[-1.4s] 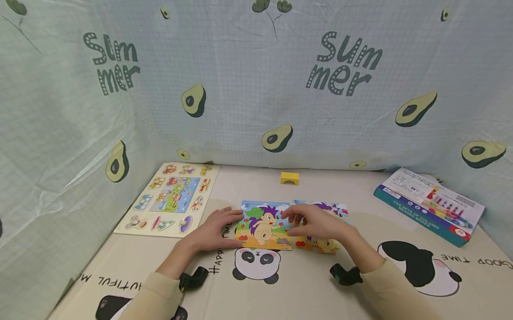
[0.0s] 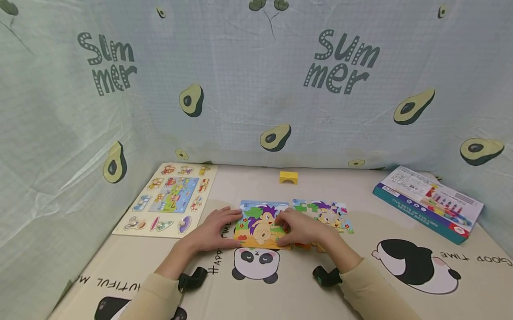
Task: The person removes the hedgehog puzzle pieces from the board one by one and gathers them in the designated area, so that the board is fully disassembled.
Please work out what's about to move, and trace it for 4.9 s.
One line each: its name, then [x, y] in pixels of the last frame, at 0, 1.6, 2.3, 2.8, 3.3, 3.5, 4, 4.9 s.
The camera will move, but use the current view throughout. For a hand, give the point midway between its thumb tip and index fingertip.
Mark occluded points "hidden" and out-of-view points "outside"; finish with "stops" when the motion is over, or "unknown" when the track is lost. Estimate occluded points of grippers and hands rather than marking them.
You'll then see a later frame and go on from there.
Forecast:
green and orange corner jigsaw piece: [281, 240] [280, 239] [280, 232] [283, 233] [302, 231] [309, 230] [328, 231] [350, 242]
right hand: [272, 234] [270, 230] [274, 225] [283, 228] [297, 227] [302, 226] [322, 228] [341, 236]

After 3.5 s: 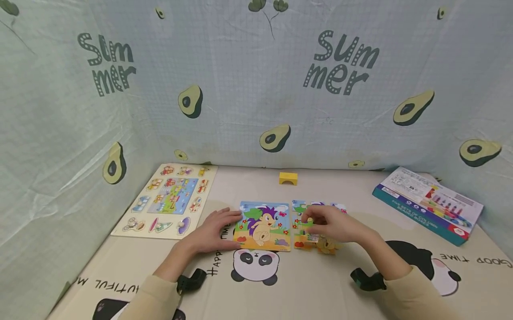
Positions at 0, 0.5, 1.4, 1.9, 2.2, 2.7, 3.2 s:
green and orange corner jigsaw piece: [309, 231] [327, 232] [350, 243] [351, 246] stops
right hand: [302, 227] [321, 229] [341, 237] [342, 241] [341, 242] stops

